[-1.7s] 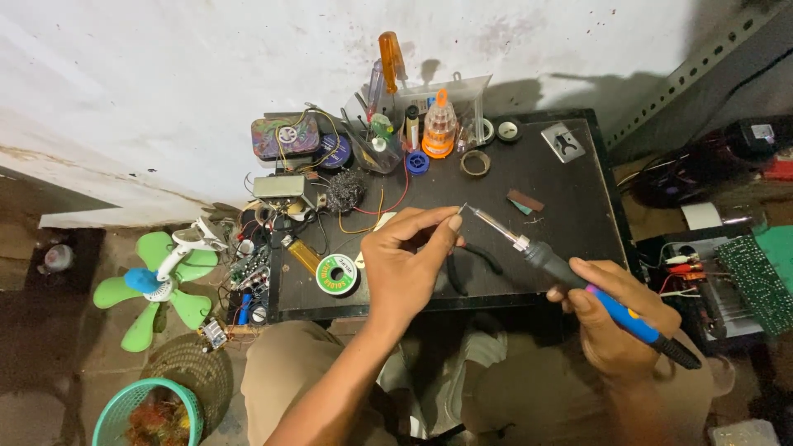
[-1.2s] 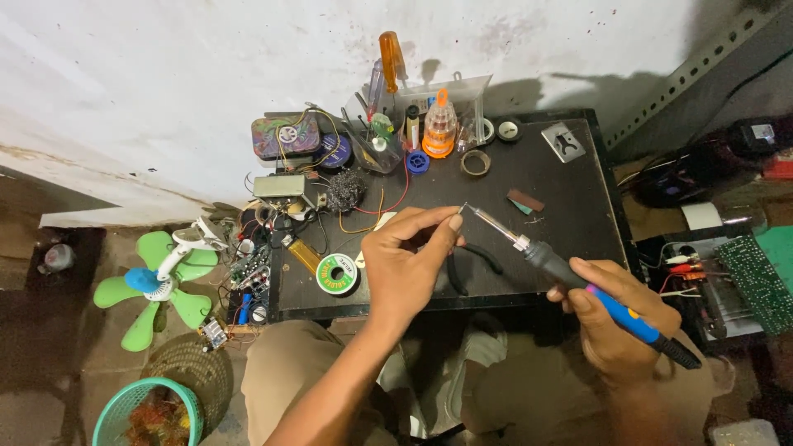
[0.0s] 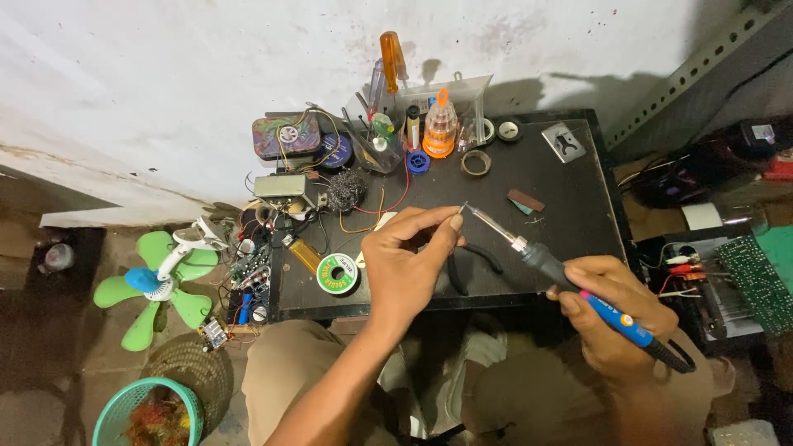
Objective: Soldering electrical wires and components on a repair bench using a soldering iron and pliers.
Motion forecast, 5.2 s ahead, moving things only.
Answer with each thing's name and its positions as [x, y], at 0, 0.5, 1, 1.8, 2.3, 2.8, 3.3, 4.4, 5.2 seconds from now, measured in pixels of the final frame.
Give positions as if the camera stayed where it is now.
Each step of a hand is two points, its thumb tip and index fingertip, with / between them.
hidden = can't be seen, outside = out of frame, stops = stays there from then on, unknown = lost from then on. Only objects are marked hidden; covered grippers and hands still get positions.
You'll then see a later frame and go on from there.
blue and black soldering iron: [565, 279] [600, 264] [608, 241] [550, 231] [447, 225] [459, 255] [456, 257] [467, 262] [471, 263]
short piece of thin silver wire: [461, 209] [461, 206] [443, 208] hidden hidden hidden hidden hidden hidden
small brown and teal sandpaper piece: [525, 202] [525, 202] [525, 202] [525, 202] [525, 202] [528, 191] [531, 181] [527, 180] [521, 181]
left hand: [456, 219]/[459, 214] [454, 218]/[455, 208] [435, 221]/[439, 208] [499, 233]/[507, 226] [460, 219]/[474, 217] [458, 254]/[481, 270] [460, 258]/[466, 286] [477, 266]/[472, 287] [479, 267]/[467, 296]
right hand: [561, 296]/[567, 271] [602, 281]/[601, 261] [613, 256]/[619, 229] [571, 243]/[562, 235] [461, 359]/[461, 365] [513, 200]/[530, 192] [535, 180]/[540, 178] [536, 181]/[537, 171] [528, 182]/[527, 178]

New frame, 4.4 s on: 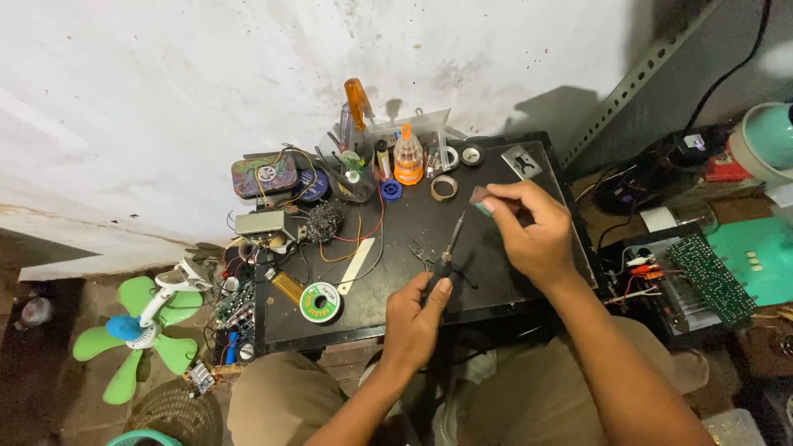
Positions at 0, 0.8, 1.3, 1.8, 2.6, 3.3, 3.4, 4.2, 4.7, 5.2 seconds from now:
small brown and teal sandpaper piece: [482, 199] [477, 201] [475, 210] [477, 200] [502, 190] [471, 209] [478, 198] [472, 209] [479, 200] [476, 209]
left hand: [446, 281]/[444, 301] [448, 282]/[440, 310] [443, 278]/[455, 307] [443, 280]/[458, 311] [438, 282]/[457, 293] [458, 285]/[442, 301] [456, 284]/[441, 299] [459, 287]/[443, 292] stops
right hand: [488, 200]/[489, 191] [482, 202]/[480, 198] [483, 210]/[483, 201] [485, 199]/[486, 192] [513, 191]/[512, 182] [480, 208]/[478, 201] [488, 201]/[488, 192] [481, 211]/[482, 201] [488, 200]/[486, 193] [486, 208]/[485, 201]

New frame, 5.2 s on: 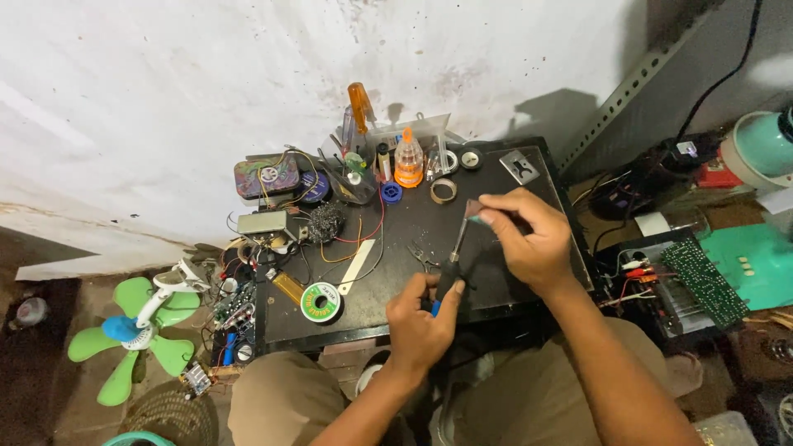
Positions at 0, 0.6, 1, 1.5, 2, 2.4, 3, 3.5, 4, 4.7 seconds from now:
left hand: [459, 286]/[445, 292] [460, 286]/[446, 296] [457, 286]/[446, 296] [461, 287]/[460, 299] [458, 288]/[463, 294] [441, 274]/[465, 264] [436, 272]/[462, 270] [438, 269]/[465, 275] [437, 272]/[466, 278] [438, 272]/[467, 282]
right hand: [485, 209]/[484, 202] [492, 199]/[490, 191] [494, 202]/[494, 194] [482, 204]/[481, 196] [491, 197]/[489, 191] [492, 195]/[493, 190] [476, 202]/[475, 197] [471, 200]/[471, 195] [471, 198]/[469, 194] [483, 196]/[483, 189]

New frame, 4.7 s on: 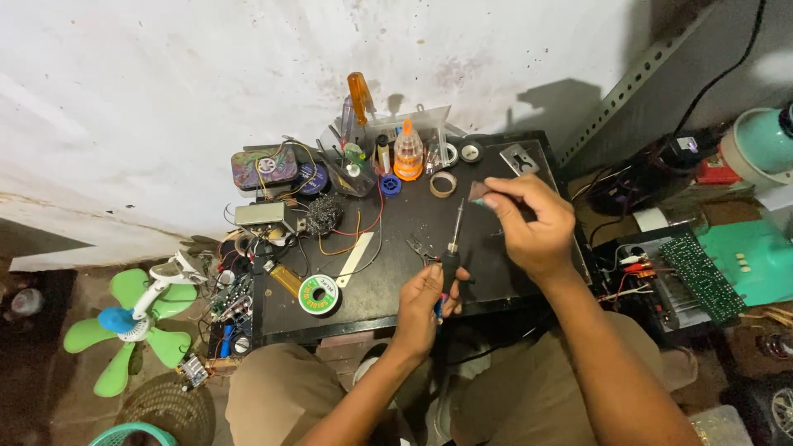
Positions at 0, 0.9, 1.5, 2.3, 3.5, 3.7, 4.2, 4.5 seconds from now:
small brown and teal sandpaper piece: [478, 193] [469, 196] [468, 201] [478, 187] [474, 200] [487, 186] [575, 176] [502, 181]
right hand: [485, 189]/[485, 182] [478, 190]/[476, 184] [477, 192]/[477, 186] [487, 183]/[487, 179] [478, 199]/[479, 191] [494, 183]/[494, 176] [565, 178]/[555, 168] [511, 191]/[511, 177]

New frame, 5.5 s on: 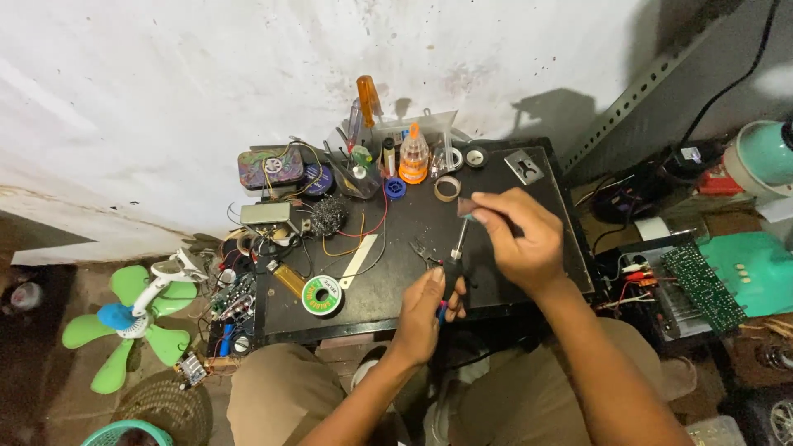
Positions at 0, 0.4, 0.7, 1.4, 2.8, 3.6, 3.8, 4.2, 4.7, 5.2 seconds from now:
small brown and teal sandpaper piece: [467, 208] [477, 196] [478, 193] [482, 190] [490, 197] [479, 199] [484, 197] [474, 206] [489, 191] [479, 197]
left hand: [438, 270]/[464, 292] [439, 269]/[464, 290] [439, 268]/[465, 291] [440, 267]/[466, 286] [450, 271]/[452, 264] [452, 272]/[450, 268] [454, 273]/[449, 267] [455, 272]/[443, 264] stops
right hand: [480, 206]/[475, 199] [484, 194]/[482, 189] [487, 196]/[483, 190] [492, 190]/[488, 184] [502, 200]/[501, 189] [490, 199]/[490, 192] [496, 203]/[495, 192] [480, 203]/[478, 196] [499, 190]/[499, 184] [483, 194]/[480, 189]

